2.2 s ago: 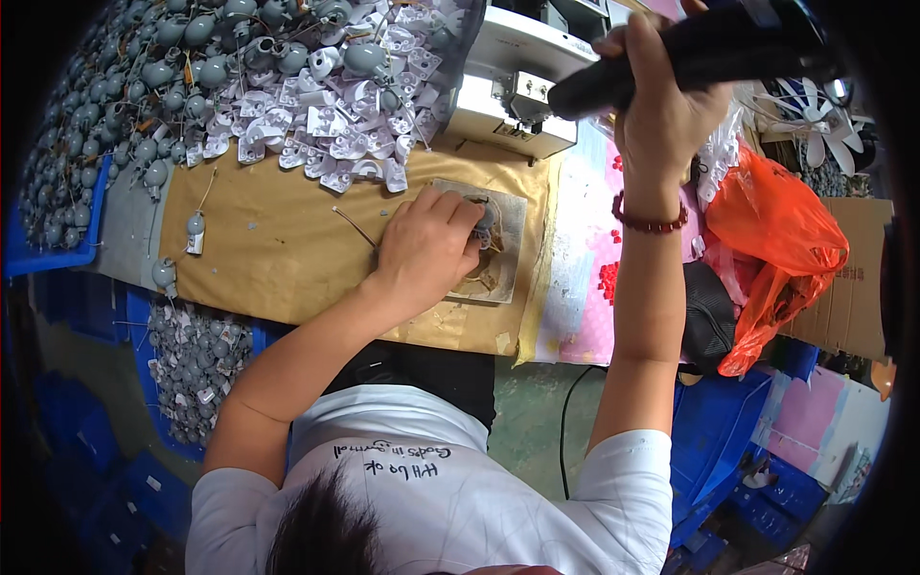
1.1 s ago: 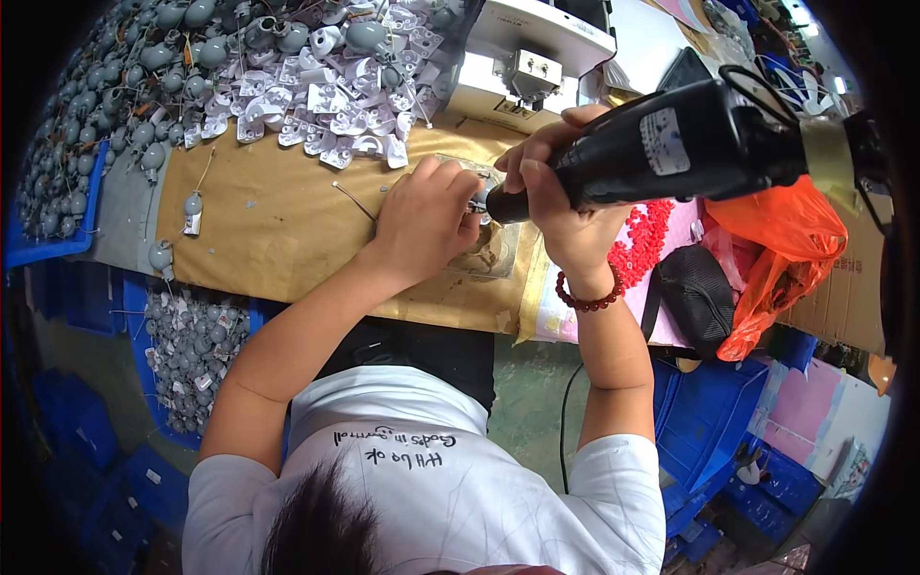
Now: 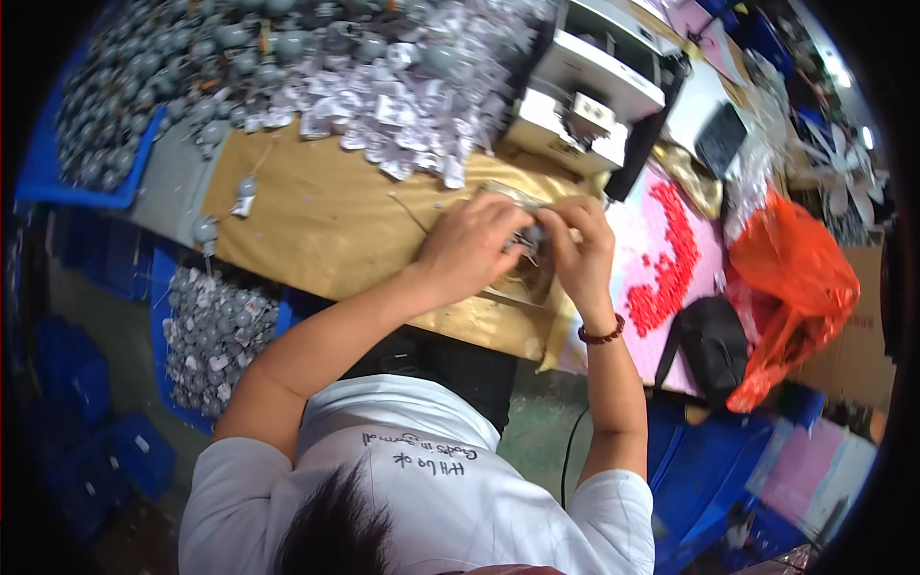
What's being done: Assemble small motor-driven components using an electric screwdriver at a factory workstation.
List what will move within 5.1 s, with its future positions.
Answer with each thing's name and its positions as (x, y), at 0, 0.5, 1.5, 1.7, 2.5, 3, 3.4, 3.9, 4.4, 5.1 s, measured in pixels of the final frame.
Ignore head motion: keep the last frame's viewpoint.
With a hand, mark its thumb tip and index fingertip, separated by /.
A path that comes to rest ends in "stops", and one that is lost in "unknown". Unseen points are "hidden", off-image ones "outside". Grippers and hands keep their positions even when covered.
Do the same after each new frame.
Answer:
grey and white pull-string assembly: (529, 240) (254, 185) (206, 183) stops
white plastic housing: hidden hidden (412, 189) (522, 253) (515, 233) stops
grey ball part with string: hidden hidden hidden hidden outside (483, 77) (474, 129) (466, 136) (469, 273) (497, 259)
left hand: (516, 249)/(524, 223) (252, 203)/(258, 166) (417, 210)/(414, 182) (511, 263)/(522, 241) (473, 29)/(463, 19) (476, 58)/(470, 57) (446, 115)/(468, 97) (463, 52)/(467, 37) (495, 289)/(496, 257) (486, 267)/(500, 239)
right hand: (548, 217)/(554, 204) (613, 216)/(605, 211) (661, 249)/(659, 237) (610, 243)/(611, 230) (519, 253)/(521, 232) (505, 90)/(516, 50) (517, 122)/(504, 97) (490, 143)/(484, 131) (538, 259)/(532, 246) (535, 271)/(528, 248)

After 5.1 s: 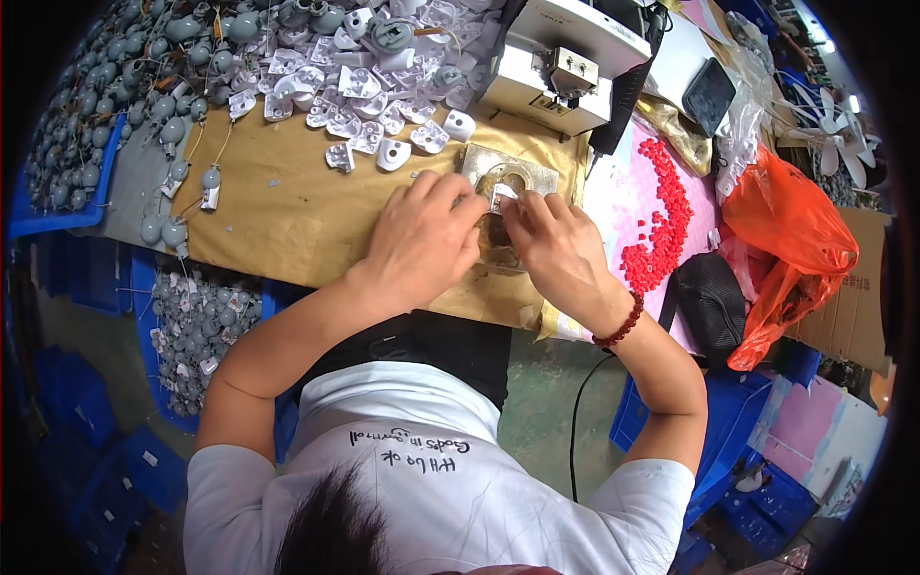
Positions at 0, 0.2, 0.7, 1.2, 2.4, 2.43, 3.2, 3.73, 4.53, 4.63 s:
black electric screwdriver: (627, 93) (627, 93) (627, 93) (627, 93) (641, 23) (638, 30) (693, 129) (679, 174) (661, 111) (635, 94)
grey ball part with string: (482, 227) (497, 213) (536, 180) (516, 182) (517, 187) stops
left hand: (470, 237)/(483, 205) (476, 239)/(506, 203) (478, 232)/(499, 208) (492, 215)/(503, 193) (505, 213)/(509, 184) (505, 213)/(509, 184) (502, 208)/(503, 185) (497, 208)/(503, 186) (502, 214)/(506, 185) (502, 214)/(508, 187)
right hand: (524, 237)/(514, 213) (546, 241)/(528, 208) (536, 192)/(537, 173) (504, 199)/(534, 168) (573, 19)/outside (569, 26)/(579, 2) (555, 146)/(613, 72) (529, 179)/(593, 100) (637, 108)/(648, 95) (628, 129)/(652, 108)

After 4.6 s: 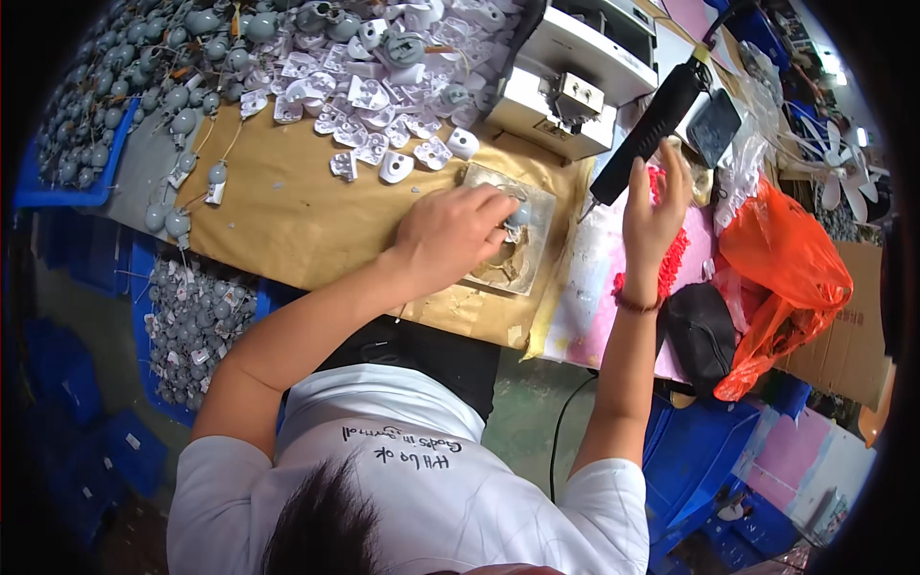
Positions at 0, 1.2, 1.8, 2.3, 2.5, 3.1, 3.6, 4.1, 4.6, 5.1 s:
white plastic housing: (510, 233) hidden (200, 178) stops
grey ball part with string: (516, 216) hidden (217, 175) stops
white plastic housing: hidden (258, 97) (492, 232) (503, 224) stops
grey ball part with string: (401, 50) (401, 50) (401, 50) (401, 50) (401, 50) (463, 182) (457, 267) (466, 267) (464, 265) (522, 253)
left hand: (499, 235)/(507, 208) (251, 117)/(255, 99) (462, 238)/(472, 228) (507, 245)/(508, 208) (475, 175)/(470, 137) (499, 89)/(502, 115) (473, 288)/(476, 256) (472, 277)/(483, 254) (470, 274)/(481, 251) (471, 254)/(505, 221)
right hand: (631, 159)/(656, 140) (647, 250)/(645, 237) (643, 247)/(645, 240) (524, 234)/(534, 228) (502, 237)/(510, 228) (557, 182)/(594, 143) (520, 251)/(516, 237) (521, 252)/(513, 223) (520, 251)/(508, 226) (527, 257)/(513, 232)

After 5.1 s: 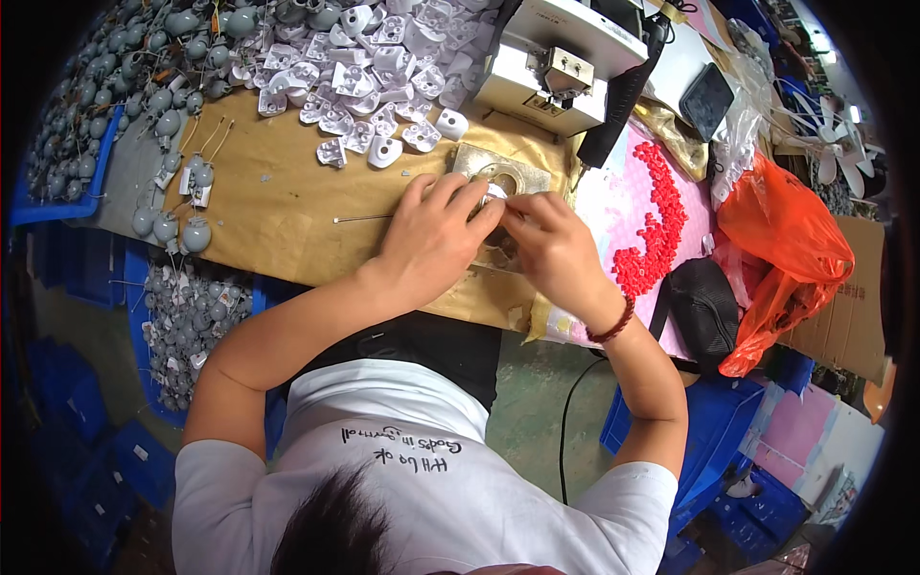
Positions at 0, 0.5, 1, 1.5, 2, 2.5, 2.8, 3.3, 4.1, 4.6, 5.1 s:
black electric screwdriver: (621, 101) (621, 101) (621, 101) (621, 101) (627, 100) (671, 19) (663, 62) (671, 117) (663, 187) (657, 117) (625, 101)
white plastic housing: (494, 196) (501, 202) (498, 202) (503, 203) (507, 204) (507, 202) (506, 207) (504, 206) (502, 202) (506, 213) (502, 210)
grey ball part with string: (517, 232) (568, 220) (537, 190) (512, 184) (507, 188) (510, 186) (508, 191) (506, 189) (507, 184) (513, 193) (511, 195)
left hand: (464, 236)/(497, 200) (469, 229)/(493, 208) (468, 229)/(492, 207) (494, 211)/(501, 189) (489, 212)/(501, 186) (490, 213)/(499, 185) (494, 210)/(501, 182) (492, 209)/(496, 183) (489, 208)/(494, 187) (494, 215)/(504, 184) (498, 220)/(507, 189)
right hand: (522, 236)/(506, 211) (555, 231)/(567, 209) (543, 200)/(534, 185) (499, 199)/(527, 172) (616, 93)/(636, 85) outside (582, 55)/(619, 14) (556, 129)/(621, 59) (518, 182)/(589, 109) (642, 126)/(657, 114) (554, 135)/(542, 137)

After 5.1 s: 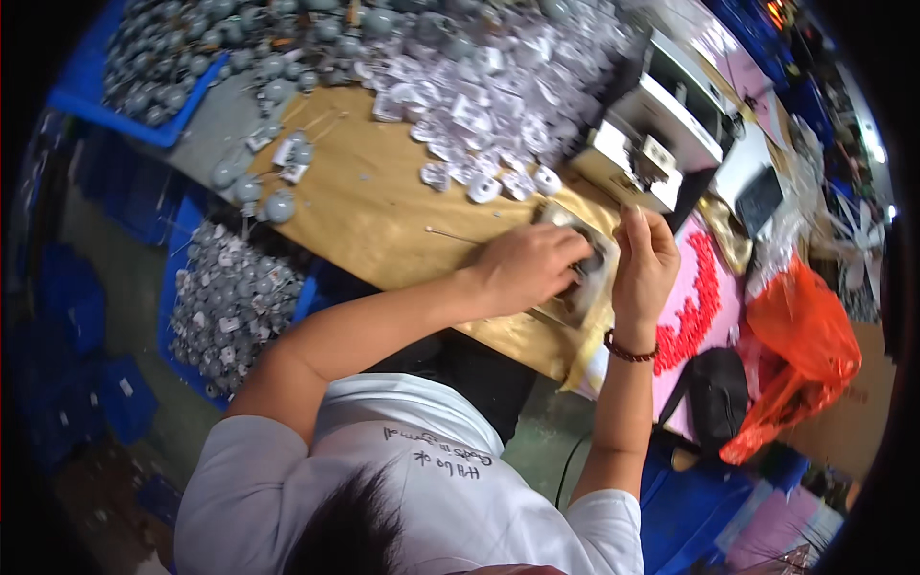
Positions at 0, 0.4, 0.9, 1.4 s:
white plastic housing: (578, 270) (304, 148) (271, 150) (271, 150)
grey ball part with string: (588, 259) (309, 127) (271, 132) (271, 132)
white plastic housing: hidden (389, 109) (386, 109) (515, 232)
left hand: (570, 277)/(584, 253) (306, 159)/(299, 117) (372, 126)/(376, 102) (502, 247)/(512, 225)
right hand: (633, 216)/(623, 215) (661, 262)/(655, 254) (688, 303)/(689, 293) (695, 304)/(693, 298)

